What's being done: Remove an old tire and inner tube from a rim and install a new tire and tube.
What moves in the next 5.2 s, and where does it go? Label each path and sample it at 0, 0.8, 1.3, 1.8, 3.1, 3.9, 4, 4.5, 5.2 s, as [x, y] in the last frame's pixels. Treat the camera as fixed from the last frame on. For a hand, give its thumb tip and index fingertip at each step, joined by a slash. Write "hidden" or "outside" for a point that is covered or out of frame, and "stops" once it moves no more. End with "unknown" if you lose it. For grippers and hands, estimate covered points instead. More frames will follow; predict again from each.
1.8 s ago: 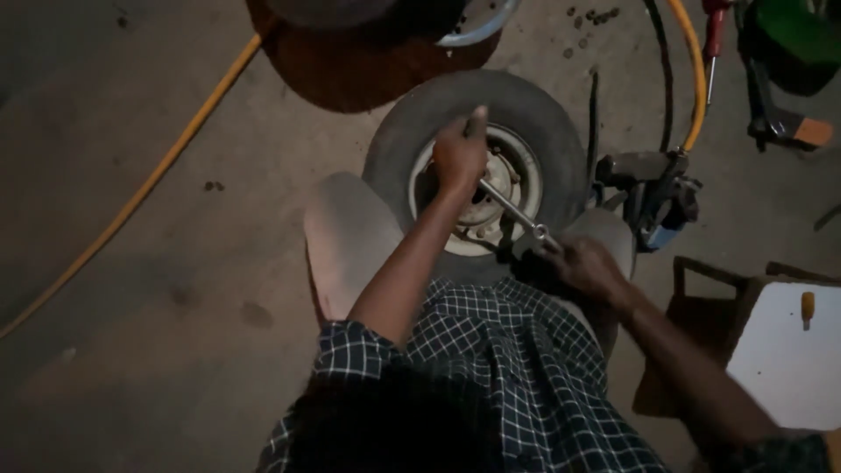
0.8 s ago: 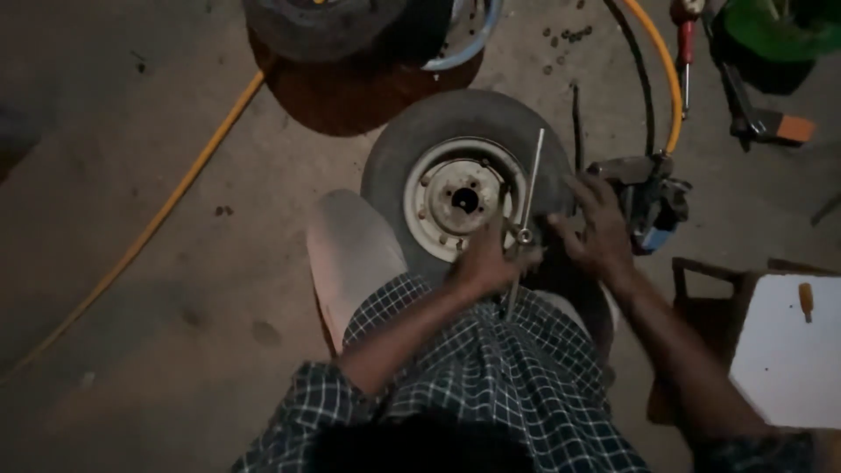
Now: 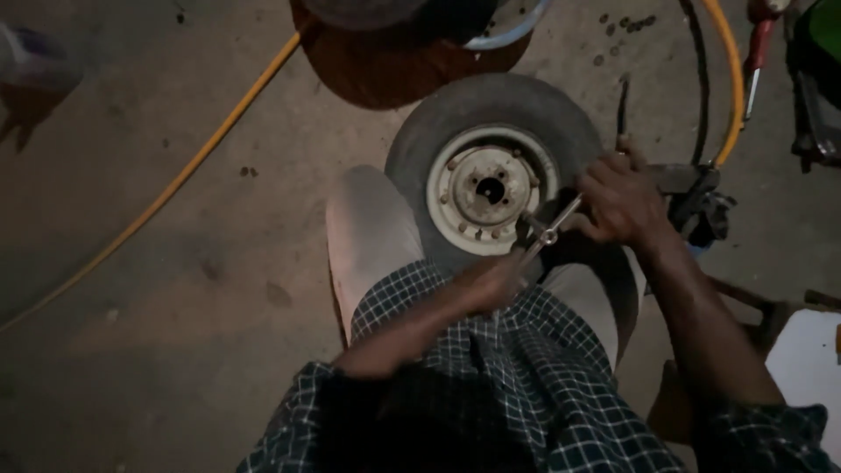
metal T-handle socket wrench: [547, 236] [546, 229] [540, 217] [549, 210] [523, 197] [512, 240] [509, 244] [522, 247] [518, 253]
left hand: [525, 283]/[521, 263] [496, 264]/[509, 230] [518, 277]/[503, 222] [502, 280]/[493, 256] [385, 210]/[374, 192] [438, 262]/[448, 254] [439, 267]/[446, 260] [453, 221]/[448, 228] [445, 189]/[438, 203]
right hand: [568, 218]/[589, 189] [574, 214]/[590, 188] [562, 218]/[600, 179] [530, 198]/[544, 191] [520, 217]/[512, 197] [517, 254]/[484, 238] [510, 267]/[480, 239] [548, 262]/[559, 243] [552, 262]/[563, 251]

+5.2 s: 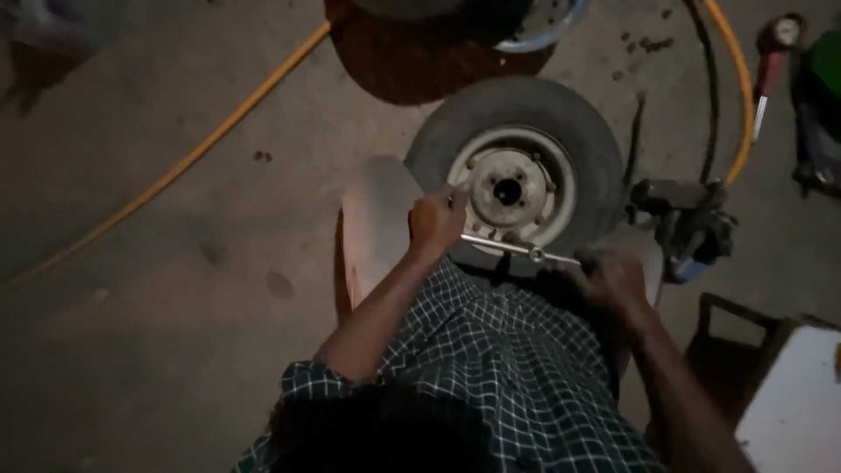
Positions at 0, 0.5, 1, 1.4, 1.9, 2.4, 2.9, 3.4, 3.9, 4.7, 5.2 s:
metal T-handle socket wrench: [531, 252] [514, 254] [508, 246] [493, 241] [494, 252] [500, 239] [505, 242] [503, 235] [509, 215] [499, 200] [498, 216]
left hand: [462, 187]/[454, 201] [473, 163]/[465, 166] [454, 152]/[454, 167] [425, 129]/[425, 150] [445, 147]/[446, 162] [517, 120]/[506, 137] [543, 123]/[532, 137] [525, 125]/[515, 132] [459, 164]/[452, 150] [424, 206]/[419, 200] [445, 259]/[439, 266]
right hand: [564, 262]/[575, 253] [539, 291]/[555, 290] [515, 275]/[522, 240] [504, 276]/[502, 242] [522, 281]/[509, 250] [502, 293]/[509, 273] [497, 292]/[504, 269] [500, 273]/[501, 246] [528, 250]/[531, 227] [526, 197]/[519, 187] [526, 207]/[512, 205]

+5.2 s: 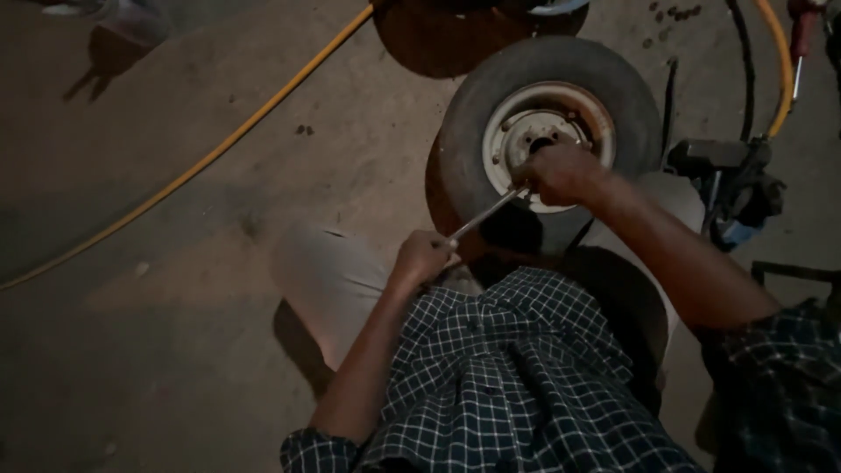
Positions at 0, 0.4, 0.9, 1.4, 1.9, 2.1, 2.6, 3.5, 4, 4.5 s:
metal T-handle socket wrench: [507, 198] [495, 198] [504, 195] [516, 226] [534, 184] [518, 204] [502, 205] [517, 186] [506, 198] [506, 205]
left hand: [454, 239]/[448, 248] [407, 191]/[403, 213] [452, 79]/[445, 80] [566, 152]/[556, 110] [518, 207]/[524, 173] [503, 211]/[507, 198] [488, 221]/[480, 214] [537, 181]/[485, 151] [500, 225]/[492, 193] [475, 195]/[489, 172]
right hand: [535, 190]/[522, 189] [528, 194]/[521, 180] [513, 225]/[514, 211] [499, 238]/[523, 218] [565, 166]/[576, 142] [577, 207]/[590, 198] [550, 214]/[557, 204] [509, 253]/[508, 254] [536, 168]/[520, 139] [539, 232]/[554, 237]

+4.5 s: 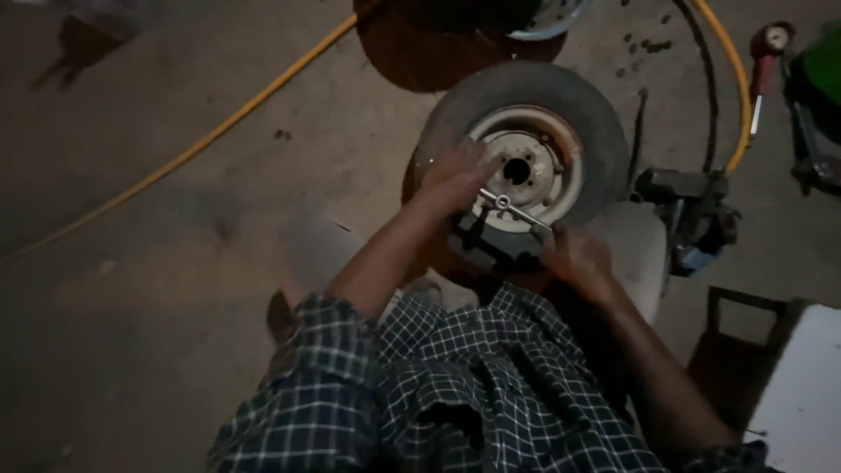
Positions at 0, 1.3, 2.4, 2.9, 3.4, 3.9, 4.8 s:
metal T-handle socket wrench: [502, 202] [506, 204] [508, 206] [516, 197] [505, 177] [520, 185] [488, 137]
left hand: [470, 190]/[486, 167] [481, 257]/[480, 231] [448, 197]/[431, 205] [519, 83]/[495, 105] [427, 97]/[407, 84] [442, 70]/[433, 61] [444, 103]/[425, 87]
right hand: [534, 232]/[548, 237] [503, 187]/[509, 195] [528, 210]/[544, 198] [532, 250]/[536, 254] [486, 192]/[499, 164] [495, 173]/[516, 148] [504, 129]/[494, 139]

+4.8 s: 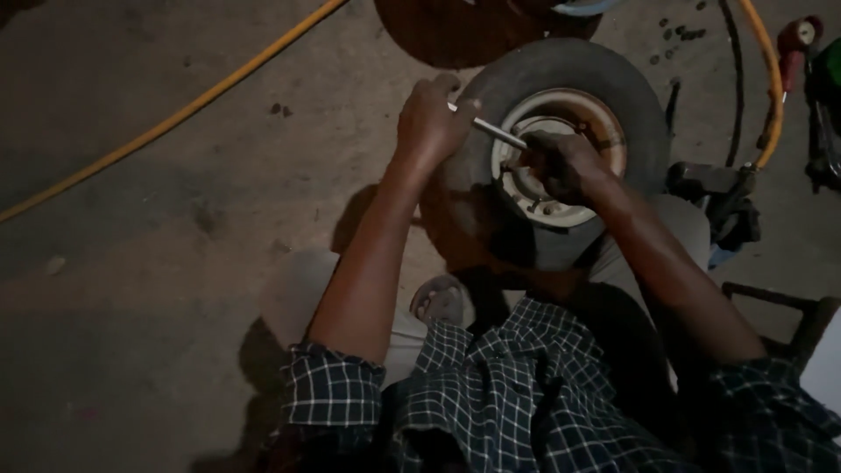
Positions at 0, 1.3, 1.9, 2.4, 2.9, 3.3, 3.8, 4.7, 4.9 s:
metal T-handle socket wrench: [520, 145] [542, 150] [530, 166] [512, 189] [508, 184] [505, 187] [502, 189] [540, 127] [542, 122]
left hand: [477, 105]/[454, 84] [492, 236]/[472, 231] [461, 165]/[445, 200] [407, 127]/[404, 156] [401, 120]/[398, 150] [401, 110]/[398, 136] [408, 105]/[402, 127] [472, 148]/[471, 137] [479, 138]/[480, 131]
right hand: [536, 137]/[524, 146] [540, 168]/[526, 163] [566, 160]/[574, 129] [556, 179]/[582, 183] [543, 186]/[576, 197] [539, 198]/[565, 206] [546, 196]/[567, 202] [544, 143]/[539, 130] [547, 126]/[548, 122]

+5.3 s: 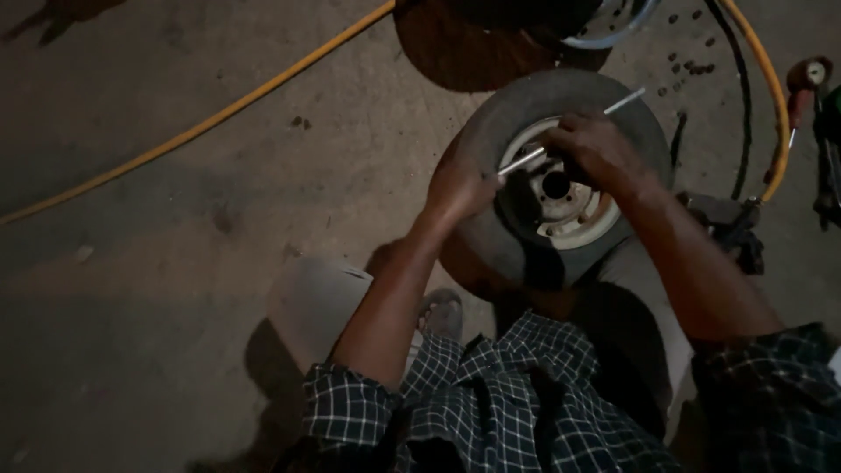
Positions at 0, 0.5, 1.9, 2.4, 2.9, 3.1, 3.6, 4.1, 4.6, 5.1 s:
metal T-handle socket wrench: [548, 148] [549, 149] [541, 165] [534, 166] [526, 165] [529, 164] [523, 167] [547, 155] [560, 145] [692, 134]
left hand: [501, 178]/[480, 187] [461, 129]/[458, 162] [447, 85]/[446, 107] [440, 82]/[441, 106] [440, 72]/[441, 90] [439, 69]/[440, 94] [452, 86]/[446, 93] [468, 146]/[462, 157] [509, 207]/[465, 179] [512, 227]/[467, 179]
right hand: [562, 145]/[547, 135] [574, 162]/[580, 128] [571, 171]/[592, 173] [566, 176]/[585, 173] [556, 175]/[575, 168] [558, 178]/[577, 166] [560, 177]/[578, 167] [555, 170]/[545, 143] [560, 166]/[548, 155] [690, 149]/[697, 127]

